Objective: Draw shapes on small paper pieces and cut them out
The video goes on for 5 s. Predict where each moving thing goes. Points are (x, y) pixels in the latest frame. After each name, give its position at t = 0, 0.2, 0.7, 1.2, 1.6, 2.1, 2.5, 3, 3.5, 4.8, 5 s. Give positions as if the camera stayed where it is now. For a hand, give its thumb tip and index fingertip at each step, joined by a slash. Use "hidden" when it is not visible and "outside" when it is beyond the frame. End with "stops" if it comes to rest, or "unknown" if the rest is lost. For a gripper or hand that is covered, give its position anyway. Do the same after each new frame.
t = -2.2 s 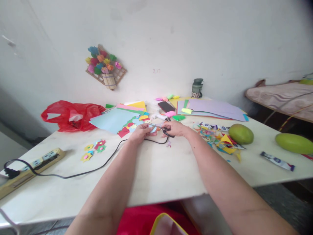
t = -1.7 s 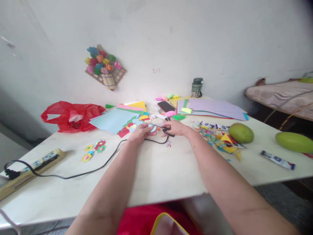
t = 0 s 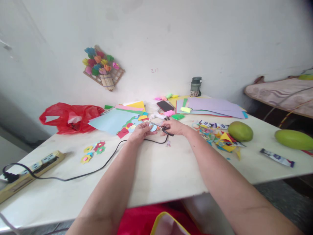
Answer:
right hand: (160, 135)/(160, 130) (160, 135)/(160, 130) (160, 135)/(161, 131) (160, 134)/(159, 131) (160, 132)/(159, 132) (160, 131)/(158, 132) (159, 132)/(160, 133) (162, 130)/(162, 126) (159, 127)/(159, 121) (163, 129)/(167, 131) (162, 132)/(166, 133)

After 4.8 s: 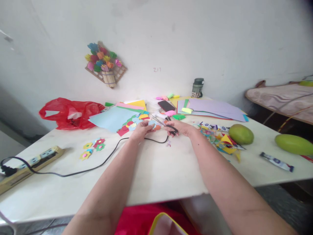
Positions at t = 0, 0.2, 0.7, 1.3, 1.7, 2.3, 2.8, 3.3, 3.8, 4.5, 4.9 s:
right hand: (164, 128)/(167, 131) (163, 132)/(166, 132) (163, 133)/(166, 134) (163, 133)/(166, 134) (164, 133)/(165, 134) (163, 135)/(164, 134) (162, 134)/(163, 132) (163, 132)/(163, 132) stops

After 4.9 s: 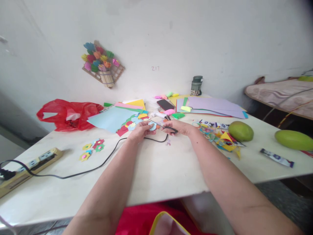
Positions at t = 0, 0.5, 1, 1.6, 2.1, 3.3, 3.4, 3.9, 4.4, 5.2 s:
black-handled scissors: (163, 126) (163, 126) (163, 126) (163, 126) (163, 126) (162, 125) (162, 125) (161, 125) (161, 125) (163, 118)
right hand: (164, 132)/(163, 132) (165, 132)/(163, 131) (165, 131)/(165, 131) (166, 130)/(165, 130) (164, 129)/(167, 131) (164, 129)/(166, 130) (164, 129)/(167, 130) (160, 127)/(165, 130) (156, 131)/(160, 133) (160, 127)/(161, 121)

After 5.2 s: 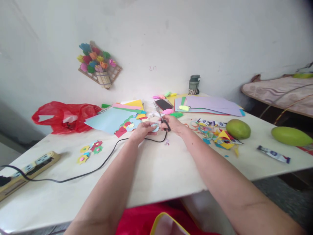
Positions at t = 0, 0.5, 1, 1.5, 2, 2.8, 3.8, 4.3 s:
black-handled scissors: (161, 117) (161, 119) (162, 122) (162, 125) stops
small light blue paper piece: (155, 127) (155, 125) (150, 121) (150, 122) stops
left hand: (158, 127)/(157, 126) (157, 125)/(154, 125) (154, 122)/(150, 124) (153, 123)/(152, 124) (154, 124)/(152, 126) stops
right hand: (159, 127)/(159, 121) (158, 127)/(158, 121) (160, 127)/(163, 128) (161, 131)/(165, 131) stops

